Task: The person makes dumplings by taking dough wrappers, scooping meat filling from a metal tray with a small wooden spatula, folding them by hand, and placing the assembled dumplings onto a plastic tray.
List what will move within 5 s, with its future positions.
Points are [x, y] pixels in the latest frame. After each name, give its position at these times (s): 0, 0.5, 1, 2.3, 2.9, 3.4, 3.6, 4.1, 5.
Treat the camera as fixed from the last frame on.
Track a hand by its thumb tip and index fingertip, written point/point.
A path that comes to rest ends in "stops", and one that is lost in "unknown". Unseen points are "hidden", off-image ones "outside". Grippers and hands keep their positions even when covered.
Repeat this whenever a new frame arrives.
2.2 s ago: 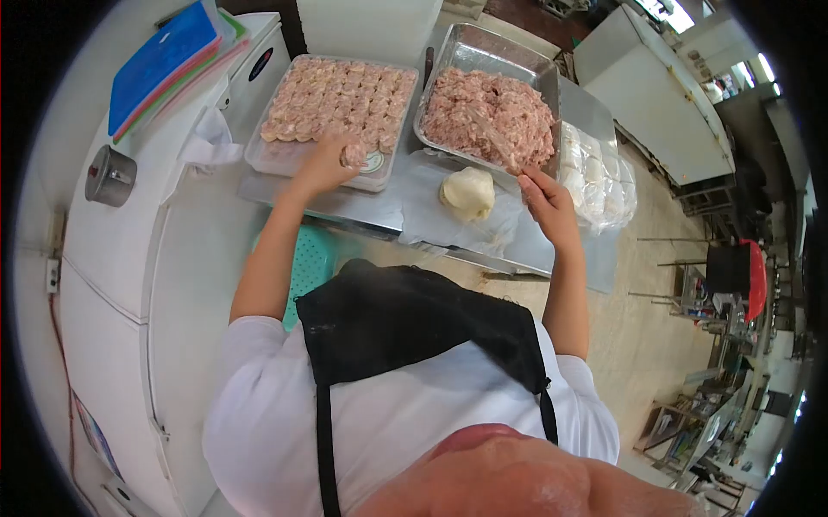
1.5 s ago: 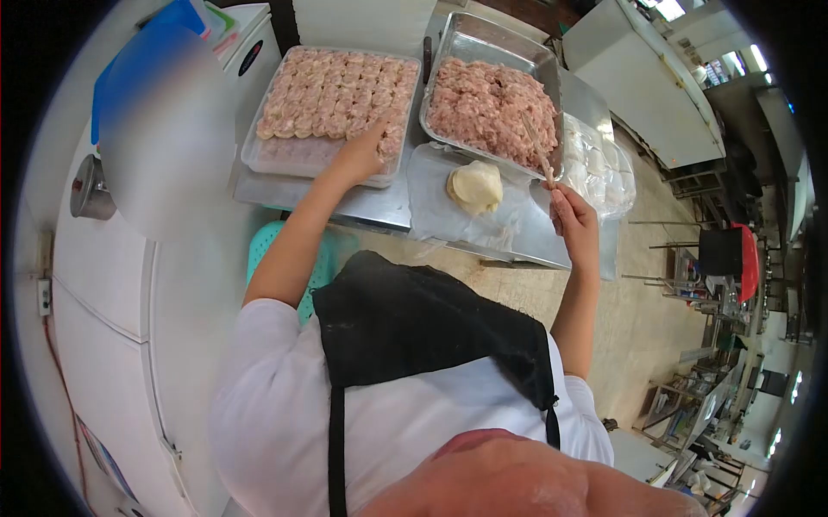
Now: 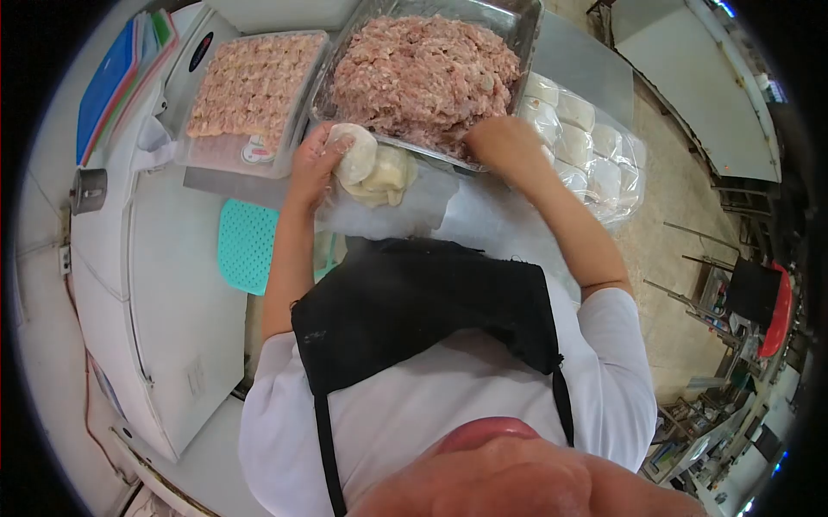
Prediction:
small wooden spatula: [455, 140] [425, 139] [388, 95] [451, 97] [409, 135] [298, 144] [273, 147] [388, 182] [471, 160]
meat dumpling in round wrapper: [352, 151] [319, 89] [361, 75] [388, 90] [363, 117] [267, 142] [223, 144] [259, 151] [265, 160]
left hand: [344, 137]/[352, 127] [297, 83]/[306, 64] [314, 48]/[362, 41] [407, 106]/[403, 81] [391, 151]/[398, 101] [287, 165]/[292, 123] [233, 165]/[237, 135] [258, 167]/[259, 120] [368, 180]/[367, 169]
right hand: [483, 142]/[487, 144] [445, 153]/[455, 159] [405, 115]/[415, 104] [509, 121]/[504, 103] [469, 160]/[462, 141] [344, 168]/[347, 140] [307, 173]/[315, 152] [391, 229]/[406, 210] [501, 165]/[506, 166]

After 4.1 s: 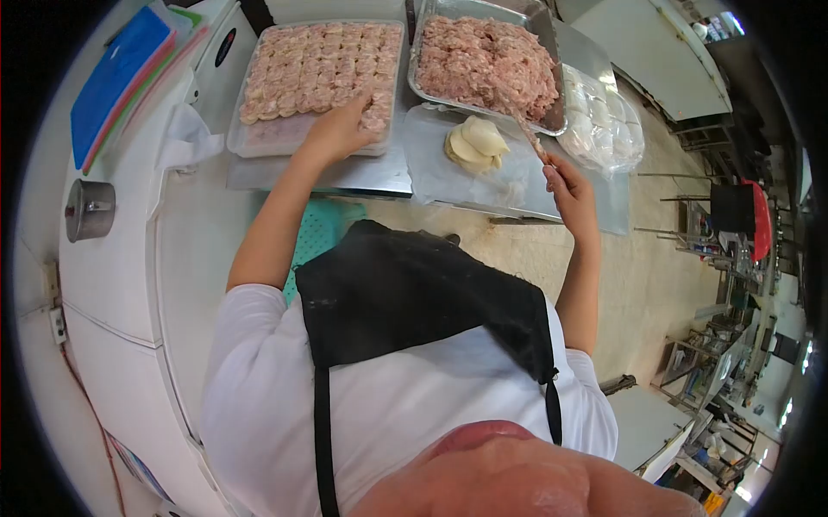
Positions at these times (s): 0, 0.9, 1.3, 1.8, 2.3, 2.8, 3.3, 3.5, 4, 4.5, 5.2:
small wooden spatula: [530, 137] [558, 126] [560, 121] [548, 117] [538, 94] [533, 76] [560, 97] [548, 106] [578, 98] [533, 85] [426, 108]
meat dumpling in round wrapper: hidden [491, 135] [482, 115] [478, 77] [464, 44] [484, 39] [514, 57] [509, 81] [525, 70] [491, 74] [381, 98]
left hand: [372, 135]/[366, 90] [486, 144]/[479, 137] [470, 105]/[465, 105] [479, 70]/[467, 61] [427, 20]/[454, 19] [463, 11]/[493, 21] [529, 81]/[539, 65] [518, 94]/[516, 76] [553, 97]/[533, 72] [507, 89]/[489, 60] [410, 120]/[395, 88]
right hand: [545, 170]/[543, 158] [579, 127]/[579, 128] [579, 122]/[580, 124] [565, 114]/[559, 121] [555, 99]/[551, 91] [563, 95]/[559, 87] [581, 110]/[568, 104] [568, 110]/[558, 100] [592, 103]/[585, 95] [568, 109]/[561, 97] [485, 127]/[481, 115]

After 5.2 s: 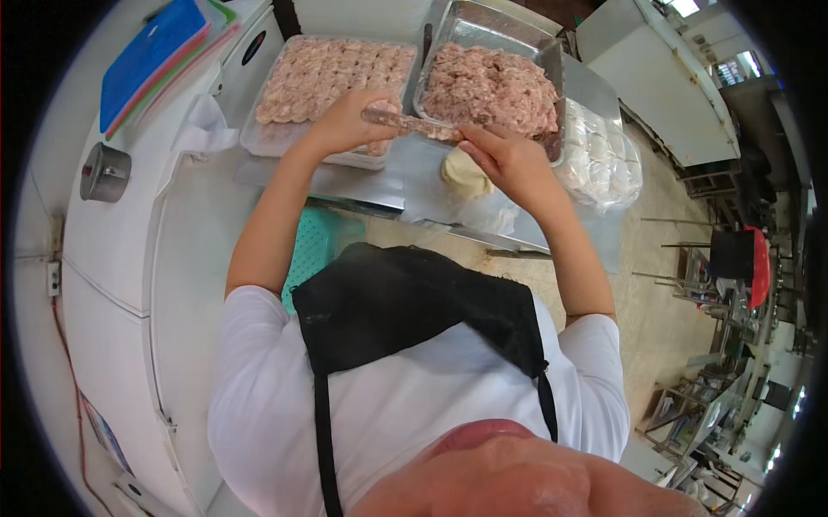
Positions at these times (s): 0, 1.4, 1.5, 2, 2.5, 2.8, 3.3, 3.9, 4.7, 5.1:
small wooden spatula: [417, 125] [556, 145] [569, 132] [557, 135] [529, 149] [547, 157] [511, 92] [522, 85] [533, 125] [531, 108]
meat dumpling in round wrapper: [380, 114] [352, 131] [352, 131] hidden hidden hidden hidden hidden hidden hidden
meat dumpling in round wrapper: hidden hidden hidden [493, 159] [467, 146] [467, 100] [498, 80] [483, 71] [521, 113] [481, 100]
left hand: [402, 136]/[393, 106] [344, 115]/[344, 90] [350, 111]/[350, 87] [490, 169]/[485, 159] [460, 130]/[458, 128] [455, 84]/[465, 79] [467, 50]/[500, 54] [459, 37]/[484, 49] [527, 125]/[536, 105] [494, 114]/[482, 99]
right hand: [468, 147]/[468, 135] [587, 155]/[591, 158] [592, 138]/[596, 140] [570, 146]/[572, 147] [547, 151]/[549, 155] [562, 157]/[565, 162] [528, 107]/[523, 111] [550, 117]/[549, 108] [558, 138]/[545, 130] [556, 123]/[552, 115]

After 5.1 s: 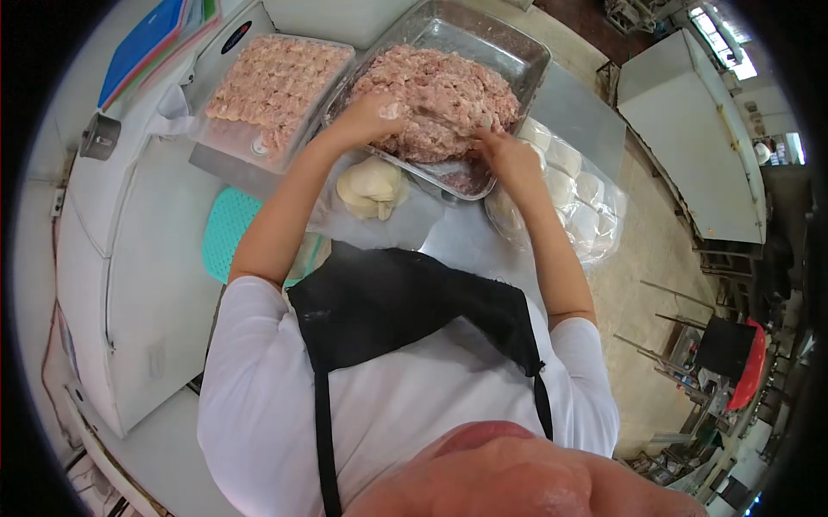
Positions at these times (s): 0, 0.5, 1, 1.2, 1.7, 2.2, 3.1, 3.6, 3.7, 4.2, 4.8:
small wooden spatula: [450, 124] [402, 137] [264, 139] [296, 144] [395, 192] [478, 175] [476, 179] [440, 128] [415, 107] [409, 113] [419, 110]
meat dumpling in round wrapper: [391, 111] [358, 125] [241, 129] [231, 129] [256, 131] hidden hidden hidden hidden hidden hidden
meat dumpling in round wrapper: hidden hidden hidden hidden hidden [355, 180] [372, 163] [367, 111] [381, 101] [363, 85] [373, 87]
left hand: [398, 128]/[396, 109] [373, 149]/[376, 119] [251, 154]/[256, 119] [233, 149]/[236, 118] [254, 141]/[255, 105] [253, 141]/[259, 107] [362, 152]/[366, 148] [346, 98]/[366, 87] [354, 72]/[388, 70] [331, 45]/[378, 56] [388, 119]/[415, 81]
right hand: [480, 145]/[481, 136] [452, 164]/[452, 148] [291, 167]/[304, 153] [312, 171]/[325, 160] [391, 247]/[397, 235] [502, 193]/[523, 204] [506, 188]/[509, 192] [448, 145]/[446, 151] [425, 130]/[429, 125] [442, 147]/[451, 130] [456, 152]/[462, 136]

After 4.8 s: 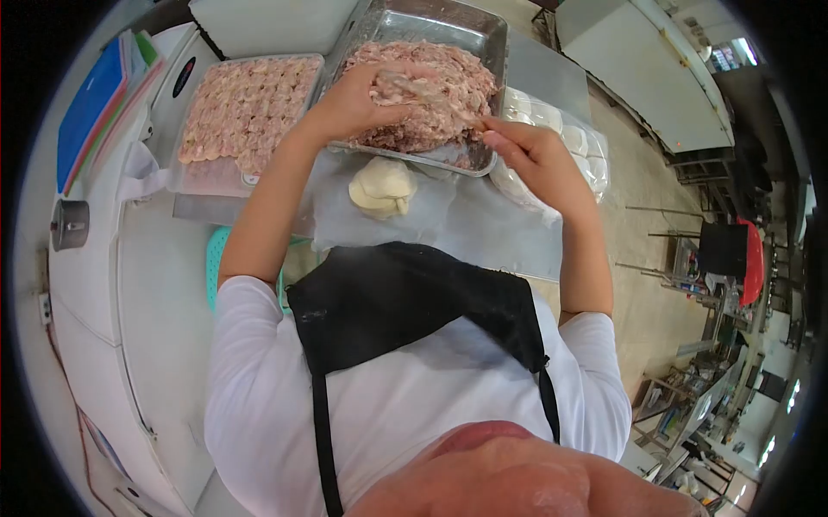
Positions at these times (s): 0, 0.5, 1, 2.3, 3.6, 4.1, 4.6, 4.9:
small wooden spatula: [442, 105] [433, 116] [419, 141] [442, 182] [491, 147] [447, 155] [445, 152] [418, 109]
meat dumpling in round wrapper: [391, 89] [395, 103] [378, 136] [262, 171] hidden hidden hidden hidden
meat dumpling in round wrapper: hidden hidden hidden [368, 184] [391, 178] [352, 125] [340, 114] [391, 94]
left hand: [412, 118]/[427, 77] [406, 117]/[398, 88] [397, 153]/[397, 115] [260, 180]/[263, 139] [372, 179]/[370, 174] [339, 119]/[341, 105] [328, 99]/[342, 93] [346, 54]/[396, 55]
right hand: [491, 138]/[485, 122] [475, 134]/[470, 122] [474, 158]/[465, 141] [453, 230]/[451, 218] [524, 146]/[528, 148] [468, 154]/[476, 160] [460, 159]/[465, 167] [428, 128]/[430, 120]

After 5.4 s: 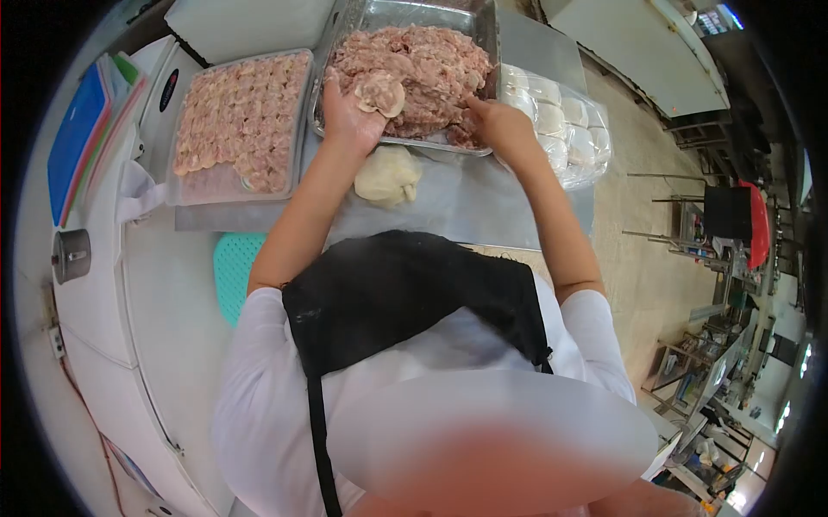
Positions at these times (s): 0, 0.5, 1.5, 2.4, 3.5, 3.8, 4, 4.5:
small wooden spatula: [455, 100] [434, 98] [450, 94] [280, 157] [446, 142] [496, 93] [478, 130] [473, 131]
meat dumpling in round wrapper: [379, 93] [386, 84] [399, 93] [245, 160] [240, 168] hidden hidden hidden
left hand: [327, 67]/[376, 65] [345, 61]/[385, 56] [412, 106]/[404, 88] [277, 174]/[272, 136] [236, 178]/[231, 142] [286, 157]/[280, 126] [388, 187]/[389, 171] [393, 183]/[392, 169]
right hand: [473, 113]/[471, 104] [488, 122]/[481, 104] [490, 113]/[484, 100] [342, 167]/[343, 149] [478, 163]/[486, 160] [517, 94]/[523, 98] [495, 140]/[497, 142] [492, 133]/[495, 134]

